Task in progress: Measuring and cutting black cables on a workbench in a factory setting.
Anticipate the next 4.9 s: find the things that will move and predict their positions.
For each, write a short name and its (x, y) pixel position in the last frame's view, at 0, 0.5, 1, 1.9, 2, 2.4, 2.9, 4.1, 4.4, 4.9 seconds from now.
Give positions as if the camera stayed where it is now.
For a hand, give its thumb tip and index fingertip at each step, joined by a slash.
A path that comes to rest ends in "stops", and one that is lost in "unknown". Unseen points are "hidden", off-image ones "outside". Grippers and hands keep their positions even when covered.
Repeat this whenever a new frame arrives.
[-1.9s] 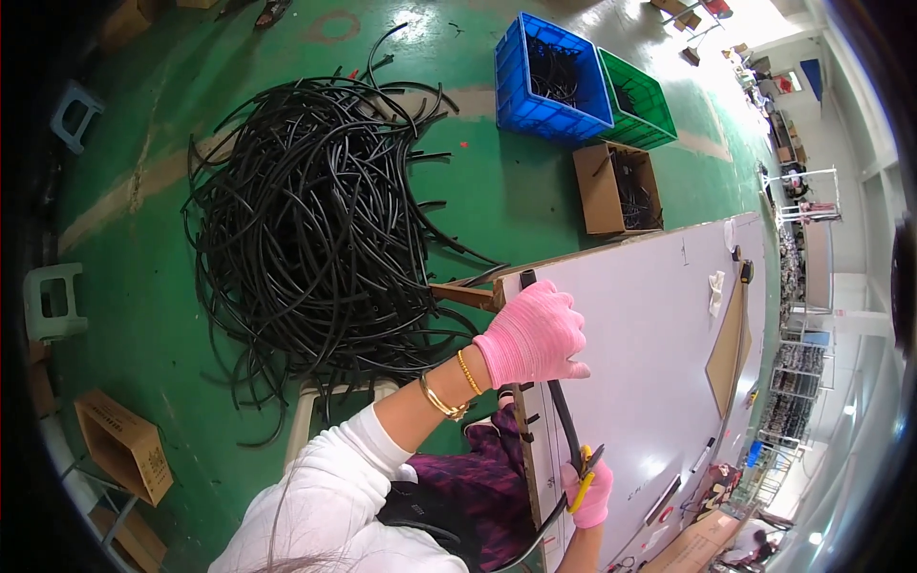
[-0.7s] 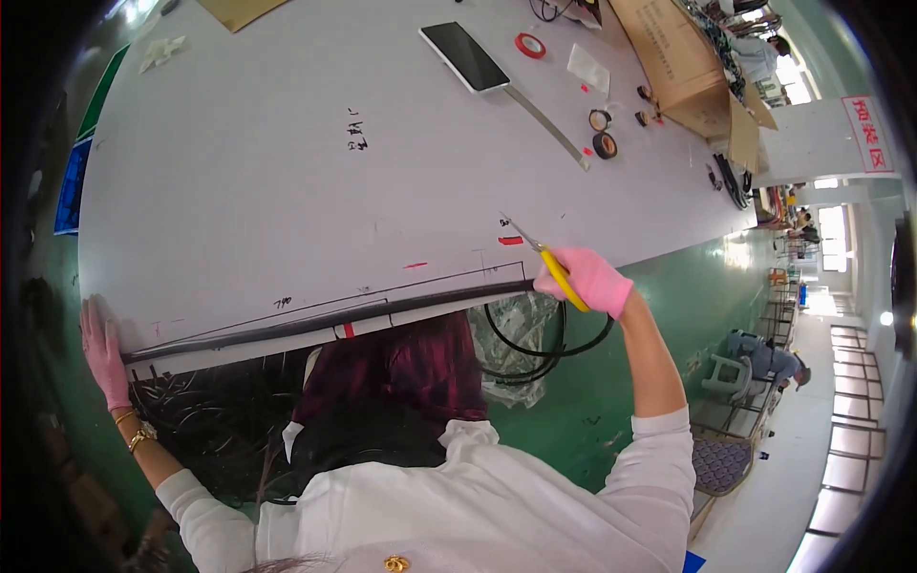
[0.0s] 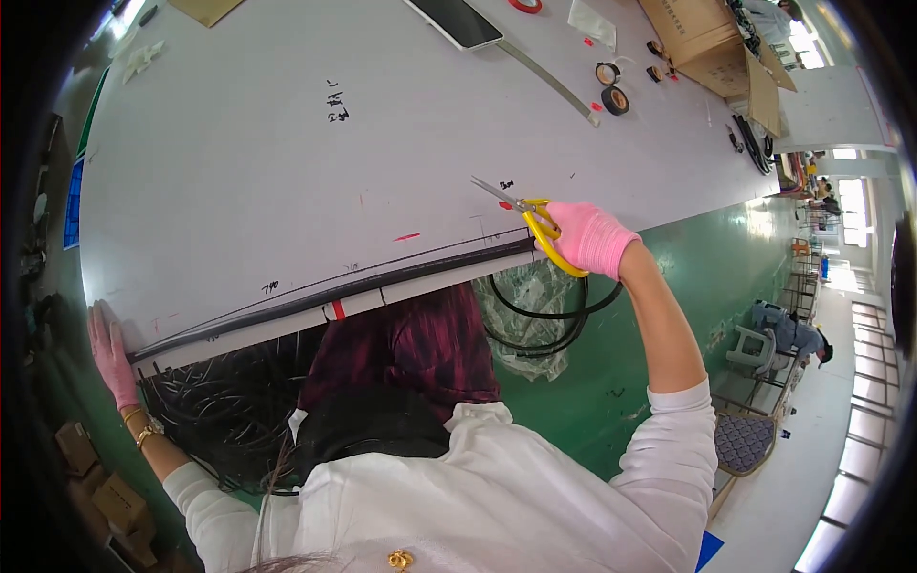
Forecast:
yellow-handled scissors: (533, 218) (523, 214) (512, 211) (614, 337) (537, 371) (499, 371) (489, 370) (493, 367) (327, 376) (238, 309)
long black cable: (338, 292) (337, 283) (346, 279) (525, 265) (530, 273) (524, 306) (516, 308) (417, 362) (232, 370) (173, 333)
left hand: (110, 325)/(95, 302) (117, 312)/(99, 290) (520, 251)/(509, 223) (510, 281)/(505, 276) (510, 293)/(506, 288) (506, 326)/(501, 319) (497, 327)/(488, 320) (200, 436)/(170, 401) (205, 385)/(230, 383) (124, 331)/(109, 336)
right hand: (539, 240)/(555, 230) (541, 234)/(551, 227) (529, 236)/(539, 228) (603, 329)/(598, 326) (529, 374)/(528, 362) (477, 379)/(477, 368) (471, 370)/(467, 367) (442, 370)/(469, 369) (319, 383)/(319, 371) (244, 314)/(224, 303)

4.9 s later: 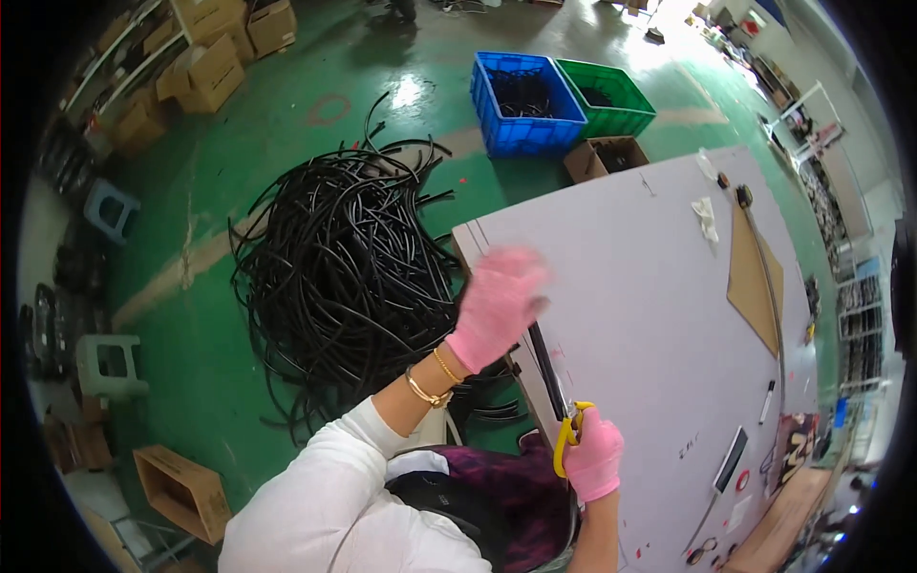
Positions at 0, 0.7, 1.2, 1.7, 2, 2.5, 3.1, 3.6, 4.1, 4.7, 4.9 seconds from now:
yellow-handled scissors: (570, 430) (581, 389) (581, 388) (568, 430) outside (621, 571) (617, 561) (619, 560) (618, 559) (620, 551) (622, 551)
long black cable: (546, 365) (545, 344) (544, 347) (541, 359) (561, 470) (577, 486) (561, 471) (561, 473) (572, 477) (593, 497) (597, 499)
left hand: (538, 286)/(534, 264) (557, 285)/(528, 283) (553, 286)/(527, 283) (531, 271)/(542, 236) (502, 234)/(518, 203) (496, 213)/(516, 190) unknown
right hand: (563, 431)/(575, 419) (560, 398)/(579, 391) (559, 399)/(576, 390) (551, 439)/(571, 425) outside (610, 571)/outside (608, 565)/outside (606, 566)/outside (613, 567)/(612, 570) stops

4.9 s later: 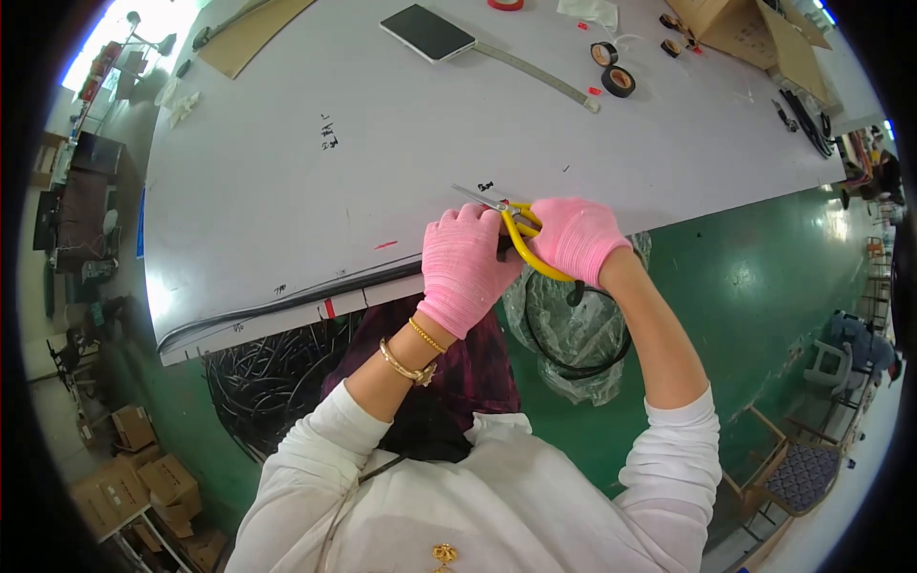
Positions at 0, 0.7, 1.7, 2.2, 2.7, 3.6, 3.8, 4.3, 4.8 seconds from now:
yellow-handled scissors: (514, 222) (501, 399) (492, 397) (570, 396) (397, 382) (287, 289) (287, 284) (289, 275) (274, 288)
long black cable: (344, 285) (493, 313) (502, 334) (514, 347) (354, 365) (225, 309) stops
left hand: (507, 249)/(495, 229) (480, 328)/(480, 319) (475, 347)/(501, 324) (448, 394)/(508, 370) (249, 407)/(238, 366) (185, 300)/(190, 313) (184, 298)/(193, 315) (181, 299)/(190, 316) (185, 295)/(184, 303)
right hand: (527, 236)/(547, 232) (474, 412)/(487, 394) (464, 396)/(478, 402) (509, 395)/(535, 388) (373, 385)/(379, 378) (292, 301)/(280, 288) (292, 296)/(281, 283) (295, 288)/(284, 275) (279, 302)/(268, 285)

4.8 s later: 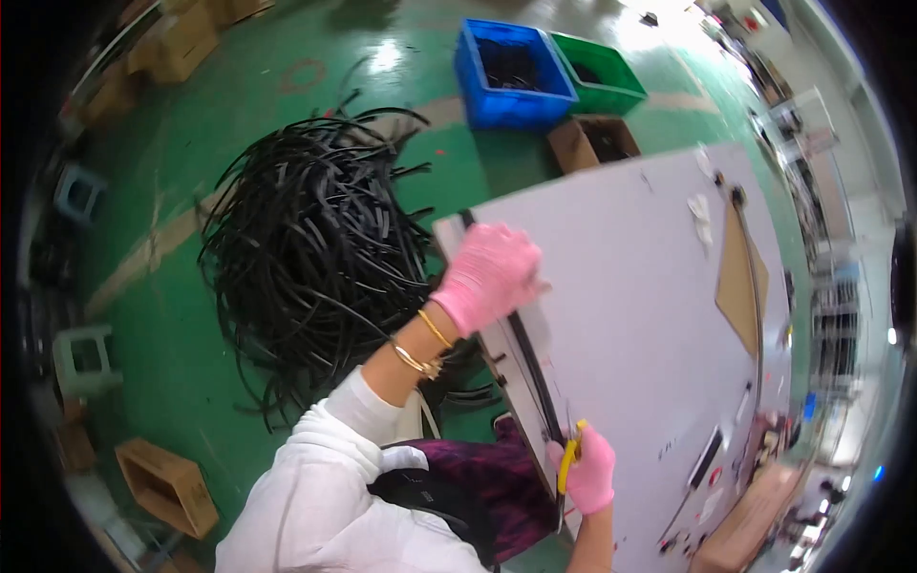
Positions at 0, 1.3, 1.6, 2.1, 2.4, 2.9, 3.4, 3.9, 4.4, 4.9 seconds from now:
yellow-handled scissors: (572, 448) (592, 547) (592, 546) (592, 544) (595, 540) (594, 544) outside (509, 569) outside outside
long black cable: (530, 358) (565, 491) (564, 490) (523, 447) (543, 458) (556, 470) (575, 554) (562, 558) (559, 562) outside
left hand: (538, 284)/(519, 268) (474, 196)/(488, 170) (475, 197)/(491, 172) (553, 358)/(577, 336) (585, 551)/(596, 542) (587, 547)/(596, 536) (578, 566)/(574, 561) (564, 571)/(564, 563) (565, 570)/(571, 565) outside
right hand: (554, 445)/(571, 436) (590, 554)/(589, 558) (585, 552)/(590, 557) (588, 553)/(589, 555) (591, 551)/(592, 550) (593, 553)/(593, 550) outside (501, 562)/(507, 558) (515, 571)/(508, 572) outside

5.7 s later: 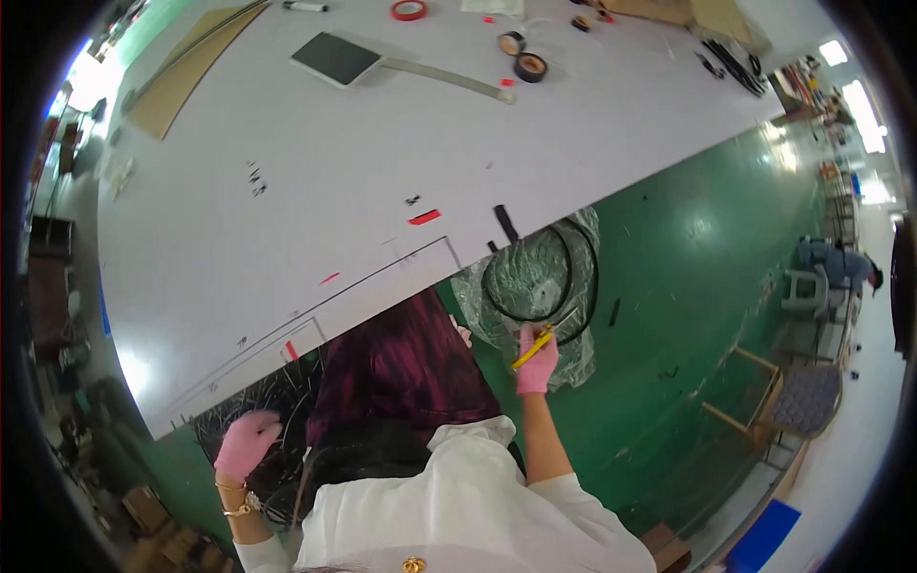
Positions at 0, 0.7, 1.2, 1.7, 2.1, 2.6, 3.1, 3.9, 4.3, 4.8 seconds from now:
yellow-handled scissors: (534, 347) (561, 296) (547, 257) (563, 296) (644, 371) (683, 461) (459, 438) (228, 343) (189, 371) (178, 374)
long black cable: (527, 319) (601, 268) (563, 267) (564, 279) (617, 340) (615, 373) (222, 302) (194, 362) (171, 391) (171, 380)
left hand: (270, 431)/(274, 420) (462, 269)/(489, 226) (337, 248)/(337, 235) (402, 260)/(434, 233) (531, 351)/(540, 301) (322, 487)/(534, 511) (143, 411)/(144, 393) (148, 385)/(165, 378) (164, 380)/(153, 382) (151, 370)/(164, 384)
right hand: (525, 329)/(530, 329) (559, 297)/(565, 298) (543, 258)/(549, 261) (566, 302)/(574, 299) (608, 335)/(610, 338) (643, 462)/(674, 440) (429, 285)/(453, 289) (233, 361)/(226, 348) (195, 377)/(183, 367) (184, 376)/(170, 370)

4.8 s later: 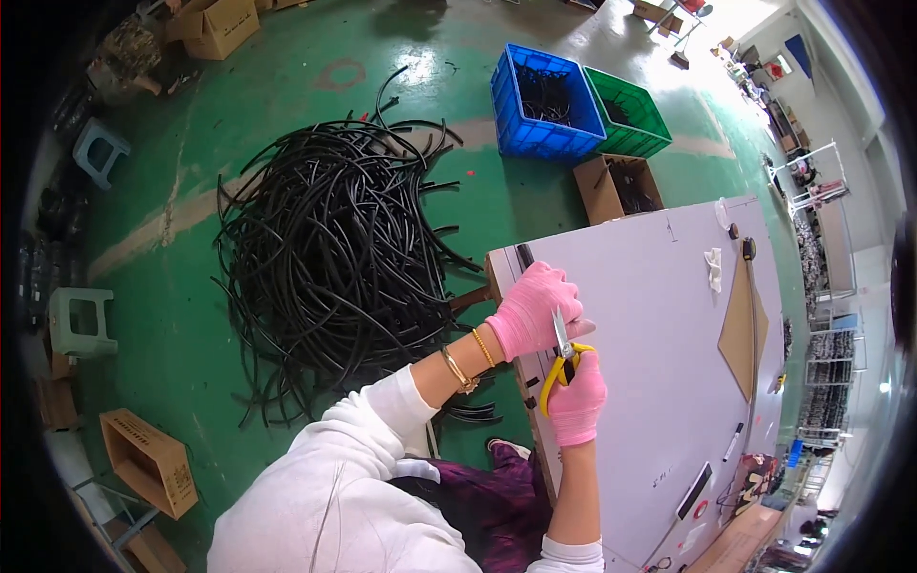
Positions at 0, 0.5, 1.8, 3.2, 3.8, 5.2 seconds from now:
yellow-handled scissors: (565, 361) (565, 359) outside (577, 570) (583, 566) outside
long black cable: (560, 344) (559, 344) (554, 516) (553, 499) (577, 520) outside
left hand: (586, 326)/(556, 321) (588, 324)/(555, 319) (526, 238)/(547, 213) (542, 244)/(559, 215) (574, 570)/(584, 565) outside
right hand: (557, 364)/(573, 353) (557, 362)/(573, 352) outside (575, 571)/outside (583, 572)/outside outside

